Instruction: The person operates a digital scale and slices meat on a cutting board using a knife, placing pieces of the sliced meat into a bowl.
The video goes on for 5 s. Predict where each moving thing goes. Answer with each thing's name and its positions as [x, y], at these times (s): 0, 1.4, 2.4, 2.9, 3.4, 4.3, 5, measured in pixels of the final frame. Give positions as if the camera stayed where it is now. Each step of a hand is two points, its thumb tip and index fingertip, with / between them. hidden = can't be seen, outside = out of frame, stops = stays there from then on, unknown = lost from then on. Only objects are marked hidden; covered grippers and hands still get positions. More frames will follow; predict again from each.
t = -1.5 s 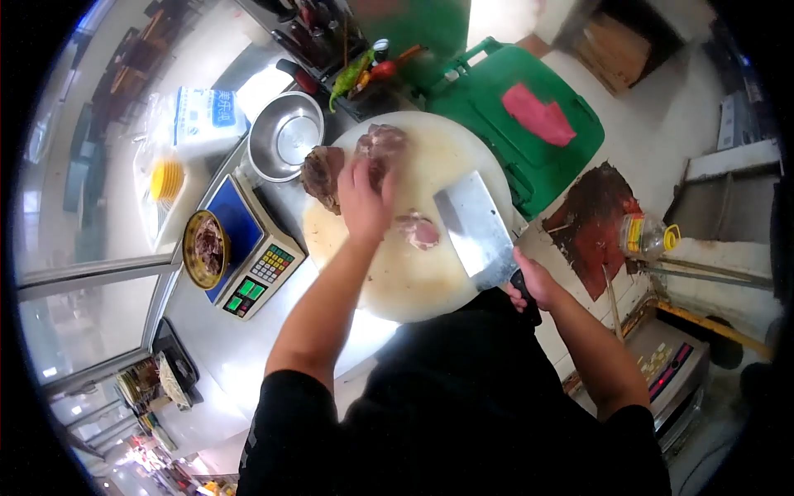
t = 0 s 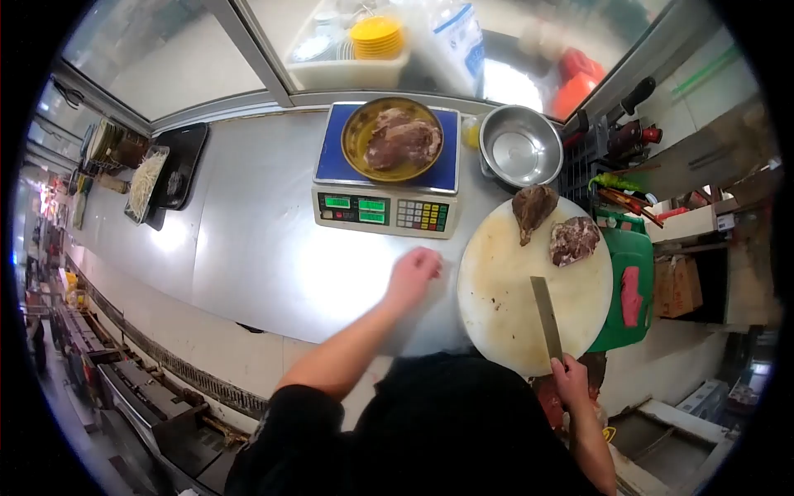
steel cleaver: [547, 322] [552, 326] [569, 326] [572, 326] [571, 324] [573, 324] [553, 354]
yellow patterned bowl: [392, 140] [418, 294] stops
pinkish-brown cooked meat piece: [402, 144] [402, 144] [414, 241] [419, 282] [497, 311] [537, 336] [519, 349]
left hand: [434, 254]/[436, 261] [408, 327]/[372, 307] [506, 269]/[505, 239] [422, 308]/[409, 292] [496, 330]/[506, 301] [536, 343]/[545, 334] [517, 351]/[529, 335]
right hand: [554, 360]/[555, 356] [561, 365]/[557, 363] [567, 364]/[560, 368] [571, 360]/[564, 363] [569, 361]/[562, 368] [570, 363]/[563, 366] [573, 391]/[569, 380]

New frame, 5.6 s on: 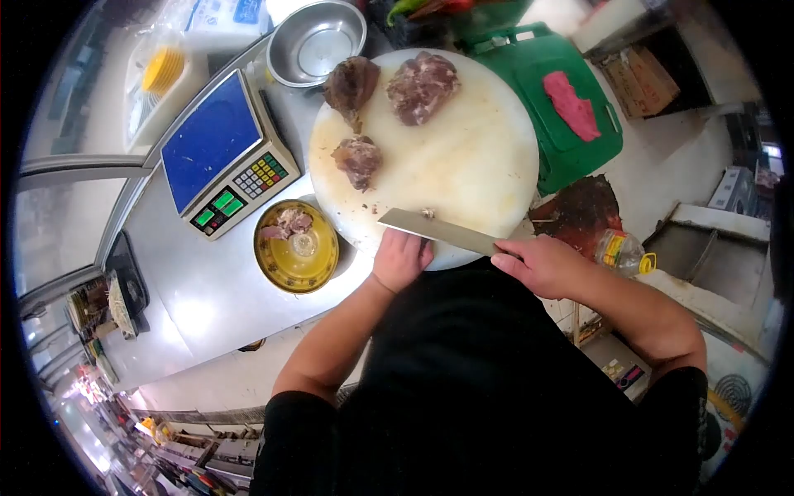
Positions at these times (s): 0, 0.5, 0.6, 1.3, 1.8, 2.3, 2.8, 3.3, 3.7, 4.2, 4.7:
steel cleaver: [443, 232] [393, 207] [396, 207] [404, 213] [437, 235] [383, 210] [435, 233] [382, 208] [427, 231] [390, 210] [416, 229]
right hand: [497, 260]/[501, 252] [446, 228]/[447, 228] [452, 229]/[451, 228] [451, 236]/[461, 240] [492, 263]/[497, 260] [431, 234]/[441, 239] [489, 261]/[494, 261] [432, 235]/[442, 241] [480, 260]/[488, 262] [443, 237]/[448, 242] [468, 256]/[479, 259]

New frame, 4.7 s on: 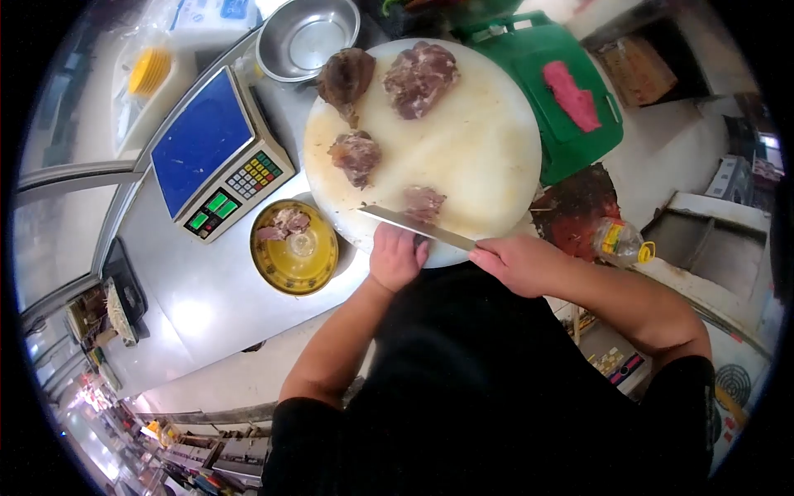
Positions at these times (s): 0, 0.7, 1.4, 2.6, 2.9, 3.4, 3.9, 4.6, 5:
steel cleaver: [419, 228] [431, 236] [412, 229] [412, 228] [369, 210] [416, 233] [393, 222] [366, 212] [421, 244]
right hand: [474, 256]/[484, 258] [486, 267]/[494, 269] [470, 261]/[475, 262] [463, 255]/[476, 264] [422, 237]/[438, 244] [466, 263]/[480, 267] [445, 253]/[452, 254] [420, 241]/[430, 246] [474, 274]/[482, 274]

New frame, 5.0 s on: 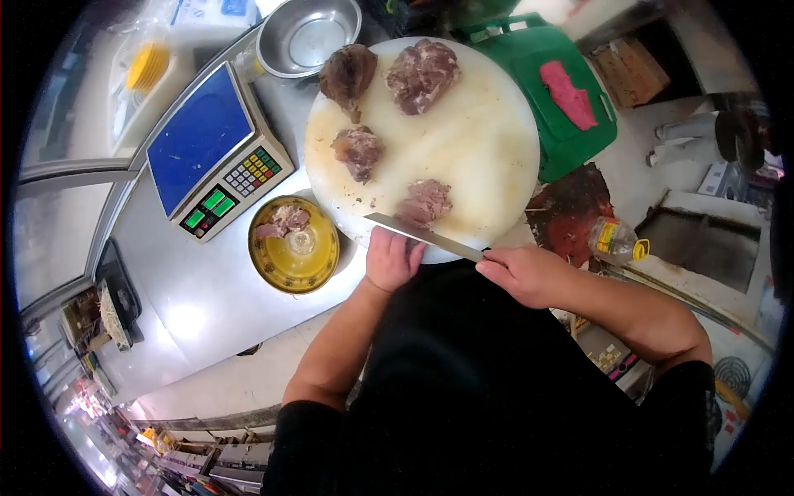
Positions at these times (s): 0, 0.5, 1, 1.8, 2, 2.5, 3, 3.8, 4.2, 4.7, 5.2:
steel cleaver: [427, 237] [370, 208] [421, 234] [426, 218] [448, 200] [443, 223] [434, 218] [389, 200] [440, 225] [395, 206] [436, 226]
pinkish-brown cooked meat piece: [412, 236] [410, 233] [410, 238] [413, 232] [424, 218] [418, 213] stops
left hand: [421, 242]/[408, 220] [419, 243]/[409, 227] [419, 243]/[407, 224] [421, 240]/[409, 222] [433, 228]/[421, 209] [423, 231]/[424, 210] stops
right hand: [481, 265]/[487, 267] [425, 236]/[437, 241] [472, 259]/[490, 268] [475, 241]/[491, 254] [488, 232]/[502, 241] [494, 259]/[506, 261] [490, 249]/[497, 251] [434, 225]/[441, 228] [492, 255]/[499, 253] [440, 229]/[464, 242] [487, 253]/[494, 253]

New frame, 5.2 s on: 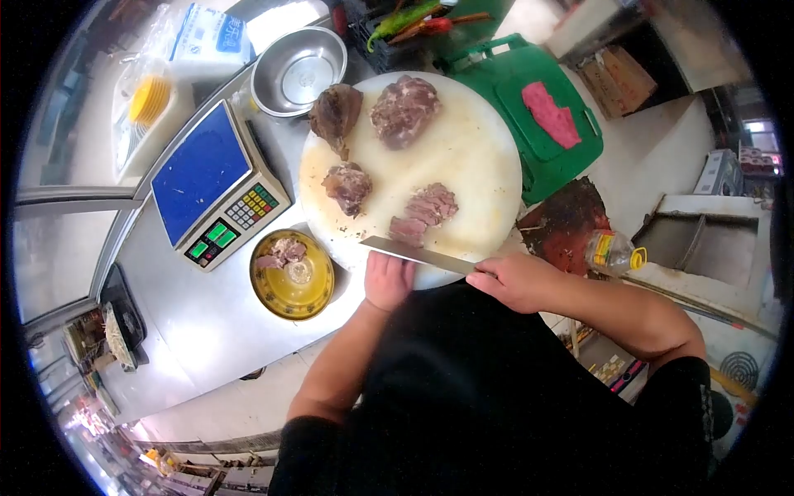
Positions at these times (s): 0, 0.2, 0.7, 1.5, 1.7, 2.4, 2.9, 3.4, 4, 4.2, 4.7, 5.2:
steel cleaver: [419, 255] [406, 248] [385, 236] [372, 234] [405, 250] [368, 234] [391, 247] [391, 250] [356, 234] [378, 238] [395, 250] [384, 248]
right hand: [466, 279]/[476, 278] [454, 269]/[470, 275] [437, 262]/[450, 266] [420, 259]/[438, 263] [459, 276]/[471, 277] [413, 258]/[436, 263] [433, 271]/[458, 276] [441, 276]/[462, 281] [401, 256]/[428, 262] [425, 264]/[447, 270] [440, 276]/[463, 282] [424, 273]/[451, 278]

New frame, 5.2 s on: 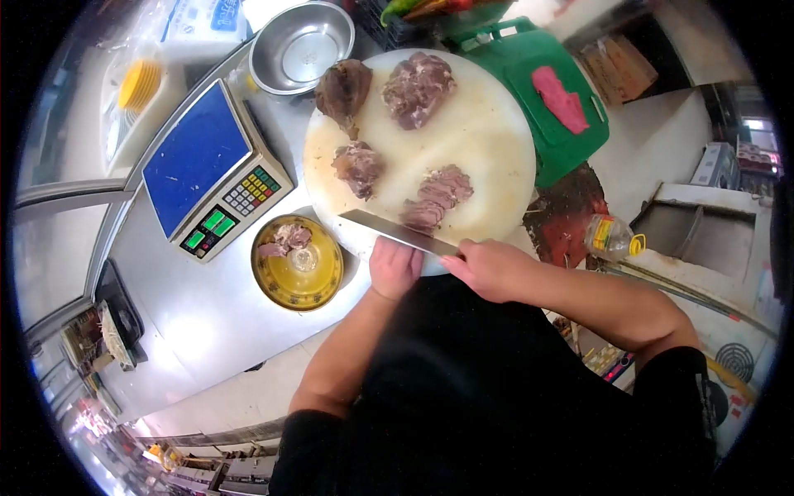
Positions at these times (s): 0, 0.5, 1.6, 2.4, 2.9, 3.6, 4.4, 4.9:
steel cleaver: [399, 233] [423, 248] [420, 249] [417, 249] [371, 227] [411, 243] [413, 244] [376, 225]
right hand: [445, 260]/[468, 265] [474, 277]/[487, 276] [470, 280]/[489, 279] [466, 278]/[485, 280] [418, 253]/[443, 249] [458, 272]/[480, 274] [462, 273]/[482, 277] [425, 250]/[448, 255]

